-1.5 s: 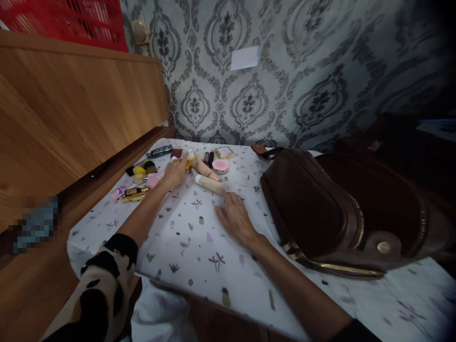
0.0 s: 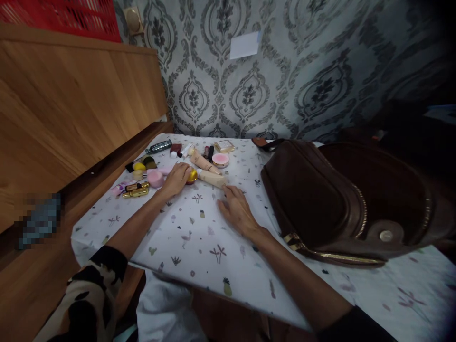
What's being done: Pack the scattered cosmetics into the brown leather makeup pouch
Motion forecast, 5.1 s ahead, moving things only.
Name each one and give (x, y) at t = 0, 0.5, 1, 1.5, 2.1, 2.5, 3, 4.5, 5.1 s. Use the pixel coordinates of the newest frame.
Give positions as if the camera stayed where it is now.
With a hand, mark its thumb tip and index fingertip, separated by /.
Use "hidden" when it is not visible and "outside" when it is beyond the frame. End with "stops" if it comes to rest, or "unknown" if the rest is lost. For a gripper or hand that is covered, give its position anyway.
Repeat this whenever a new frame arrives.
round pink jar: (155, 178) (161, 179) (183, 199) (217, 206) (216, 207) (231, 189) (232, 195) stops
left hand: (190, 168)/(192, 172) (158, 173)/(157, 166) (185, 207)/(186, 185) (208, 179)/(216, 180) (207, 171)/(217, 183) (232, 199)/(224, 179) (235, 207)/(228, 186) (233, 198)/(229, 186) (233, 201)/(227, 184)
right hand: (220, 200)/(218, 187) (220, 201)/(218, 187) (222, 199)/(218, 190) (230, 181)/(213, 185) (209, 218)/(209, 197) (232, 185)/(229, 183) (240, 180)/(234, 196) (239, 180)/(233, 193) (232, 181)/(225, 187)

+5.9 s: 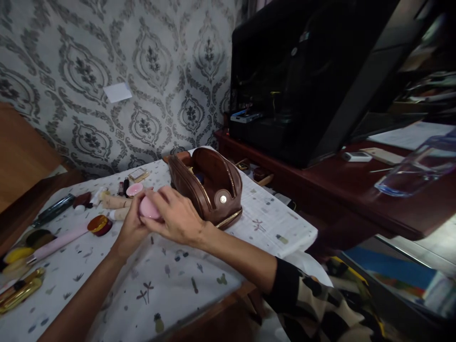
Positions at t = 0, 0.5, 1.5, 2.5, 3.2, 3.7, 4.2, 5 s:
round pink jar: (150, 207) (180, 194) (204, 187) (204, 192) (202, 191) stops
left hand: (164, 217)/(151, 189) (188, 207)/(190, 172) (187, 213)/(189, 197) (187, 212)/(190, 195) (187, 213)/(190, 195) (186, 212)/(189, 195) (188, 213)/(189, 195) (190, 211)/(191, 189)
right hand: (142, 219)/(144, 194) (170, 202)/(173, 181) (200, 192)/(204, 184) (200, 197)/(206, 194) (199, 196)/(204, 192) unknown

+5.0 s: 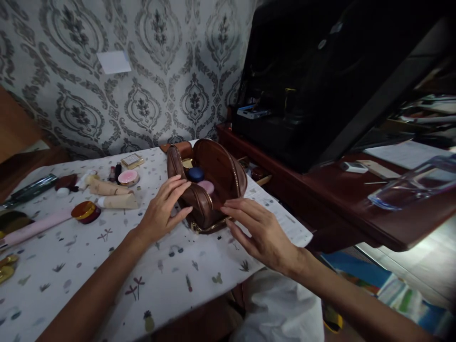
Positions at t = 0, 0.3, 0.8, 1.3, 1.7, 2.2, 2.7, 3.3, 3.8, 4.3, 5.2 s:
red jar with gold lid: (85, 212) (85, 212) (82, 223) (79, 236) (94, 236) (108, 238) (112, 235) (102, 243) (117, 246) (139, 235) (153, 237)
left hand: (190, 207)/(193, 184) (192, 208)/(194, 180) (103, 203)/(89, 186) (69, 210)/(82, 222) (111, 245)/(106, 211) (124, 247)/(110, 209) (125, 246)/(115, 211) (117, 244)/(109, 231) (116, 251)/(113, 233) (137, 245)/(137, 220) (133, 212)/(141, 201)
right hand: (228, 221)/(217, 213) (211, 185)/(203, 186) (185, 200)/(172, 192) (114, 240)/(109, 230) (107, 245)/(109, 224) (106, 248)/(113, 228) (106, 245)/(116, 220) (179, 213)/(165, 203) (220, 222)/(213, 210) (224, 225)/(215, 208) (142, 249)/(146, 222)

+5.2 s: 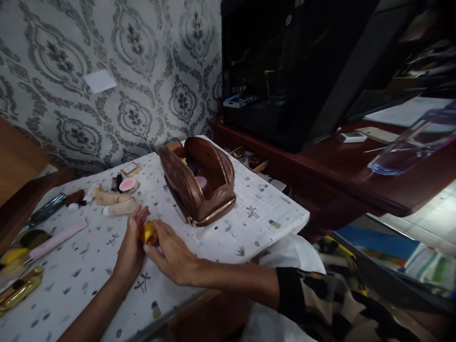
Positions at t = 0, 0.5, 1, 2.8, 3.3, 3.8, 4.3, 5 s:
red jar with gold lid: (150, 234) (153, 231) (159, 169) hidden hidden hidden hidden hidden
left hand: (131, 214)/(141, 205) (120, 200)/(147, 196) (159, 178)/(169, 172) (205, 217)/(215, 205) stops
right hand: (144, 246)/(146, 223) (146, 245)/(149, 223) (146, 184)/(155, 154) unknown

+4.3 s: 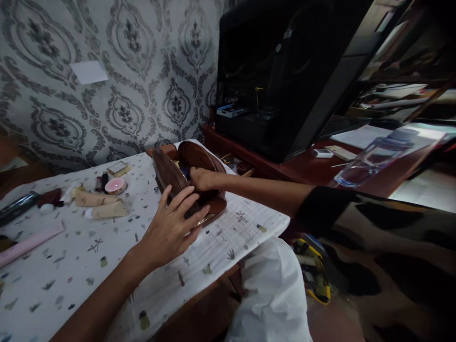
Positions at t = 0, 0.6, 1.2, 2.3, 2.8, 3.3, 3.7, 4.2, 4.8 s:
cream tube with white cap: (107, 211) (107, 211) (107, 211) (107, 211) (107, 211) (107, 211) (107, 211) (101, 223) (94, 228)
peach cosmetic tube: (93, 199) (93, 199) (93, 199) (93, 199) (93, 199) (93, 199) (93, 199) (108, 202) (98, 213)
brown leather makeup pouch: (190, 181) (188, 181) (188, 181) (189, 180) (188, 181) (193, 180) (178, 184) stops
left hand: (197, 223)/(209, 209) (199, 222)/(209, 209) (199, 223)/(208, 209) (197, 221)/(208, 209) (195, 221)/(208, 209) (162, 216)/(160, 189) (112, 218)/(109, 201) (93, 205)/(96, 194) (83, 211)/(91, 205)
right hand: (189, 186)/(189, 179) (205, 193)/(210, 191) (201, 192)/(204, 192) unknown

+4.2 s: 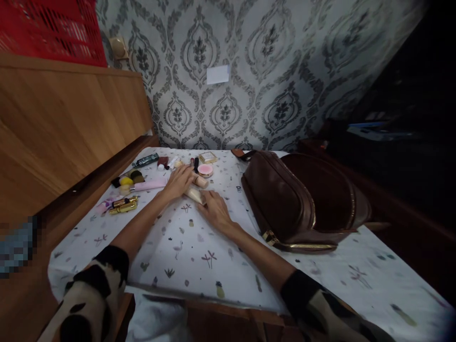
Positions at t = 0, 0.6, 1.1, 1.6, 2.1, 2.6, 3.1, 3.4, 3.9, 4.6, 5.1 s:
left hand: (192, 178)/(194, 170) (184, 179)/(187, 177) (184, 185)/(186, 180) (178, 171)/(182, 161) (169, 167)/(173, 160) (171, 168)/(176, 164) (182, 164)/(186, 156) (186, 164)/(188, 159) (183, 163)/(181, 161) (181, 167)/(181, 166) (174, 169)/(169, 171)
right hand: (199, 204)/(200, 195) (200, 205)/(194, 198) (207, 197)/(202, 200) (216, 192)/(213, 197) stops

